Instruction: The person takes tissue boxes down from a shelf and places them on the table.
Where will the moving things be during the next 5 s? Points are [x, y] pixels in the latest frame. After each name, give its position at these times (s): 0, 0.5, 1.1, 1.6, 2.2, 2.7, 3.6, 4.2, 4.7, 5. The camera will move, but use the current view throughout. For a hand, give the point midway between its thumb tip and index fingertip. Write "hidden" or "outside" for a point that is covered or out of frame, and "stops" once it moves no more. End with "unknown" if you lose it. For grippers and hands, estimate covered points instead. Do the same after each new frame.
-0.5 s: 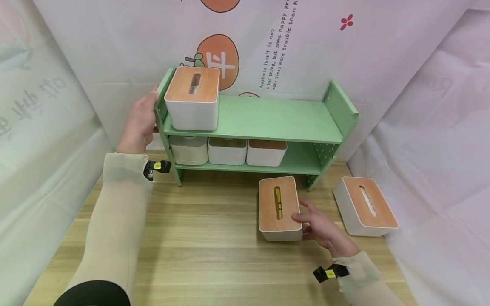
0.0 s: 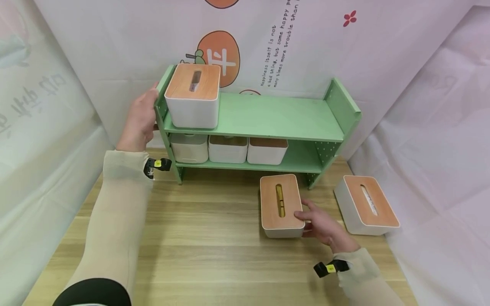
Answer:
white tissue box with wooden lid and yellow packet: [282, 206] [284, 205] [287, 206] [287, 206] [304, 206] [310, 206] [328, 205] stops
right hand: [301, 205] [303, 206] [306, 203] [276, 223] [293, 221] [302, 221] [324, 220] [328, 220] [323, 217] [302, 190]

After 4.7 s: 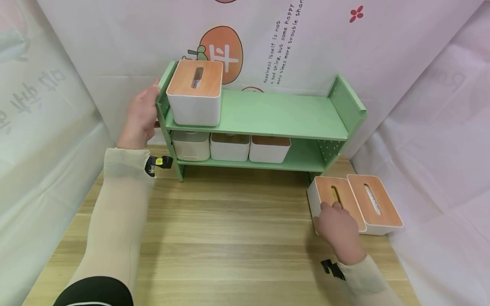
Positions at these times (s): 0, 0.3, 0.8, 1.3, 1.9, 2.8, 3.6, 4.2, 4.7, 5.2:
white tissue box with wooden lid: [195, 92] [195, 92] [195, 92] [195, 92] [199, 93] [214, 97] [256, 101] [274, 104] [277, 108] [277, 111]
right hand: [325, 217] [305, 190] [260, 143] [222, 112] [210, 107] [207, 110] [246, 114] [265, 115] [270, 120] [272, 124]

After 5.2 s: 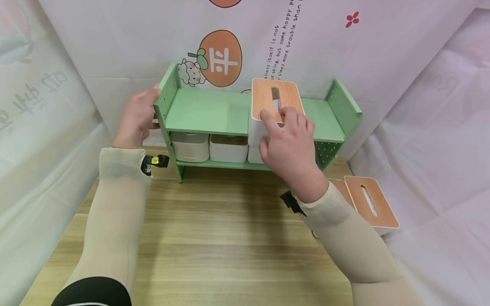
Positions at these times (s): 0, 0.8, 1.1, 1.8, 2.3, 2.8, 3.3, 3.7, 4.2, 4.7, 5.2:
white tissue box with wooden lid: [276, 113] [276, 113] [276, 113] [279, 118] [281, 129] [280, 143] [277, 160] [270, 176] [267, 196] [267, 206] [266, 207]
right hand: [270, 126] [311, 114] [303, 113] [305, 114] [306, 125] [307, 140] [302, 158] [295, 174] [291, 195] [289, 204] [287, 206]

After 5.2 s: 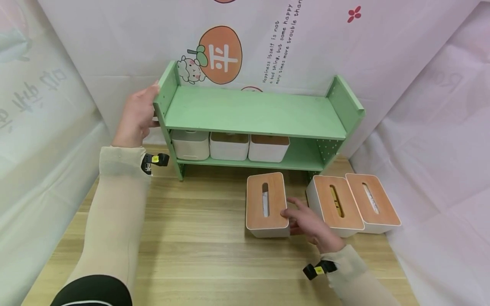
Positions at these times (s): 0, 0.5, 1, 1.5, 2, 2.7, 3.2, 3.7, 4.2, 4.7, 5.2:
white tissue box with wooden lid: [267, 205] [272, 203] [273, 204] [277, 204] [288, 203] [296, 202] stops
right hand: [288, 204] [291, 204] [274, 208] [266, 217] [278, 215] [287, 215] [290, 216] [290, 214] [346, 158] [358, 124] [362, 98]

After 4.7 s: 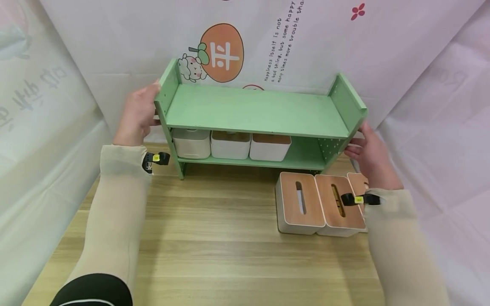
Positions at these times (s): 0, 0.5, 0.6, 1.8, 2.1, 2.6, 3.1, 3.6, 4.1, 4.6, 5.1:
white tissue box with wooden lid: [270, 147] [270, 147] [270, 147] [270, 147] [270, 147] [271, 148] [272, 150] [273, 152] [273, 154] stops
left hand: [168, 83] [168, 83] [168, 83] [172, 98] [246, 150] [284, 153] [288, 159] [292, 165] [293, 170] [294, 174] [294, 176]
right hand: [360, 123] [365, 97] [362, 98] stops

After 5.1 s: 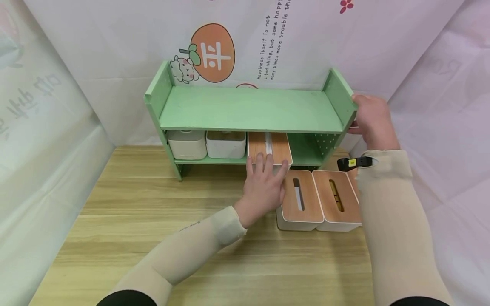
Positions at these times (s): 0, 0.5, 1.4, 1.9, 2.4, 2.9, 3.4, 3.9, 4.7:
white tissue box with wooden lid: [269, 154] [269, 154] [269, 155] [268, 158] [267, 164] [258, 178] [243, 190] [234, 197] [236, 199]
left hand: [289, 173] [267, 157] [256, 157] [258, 158] [257, 171] [246, 187] [232, 198] [226, 205] [227, 205]

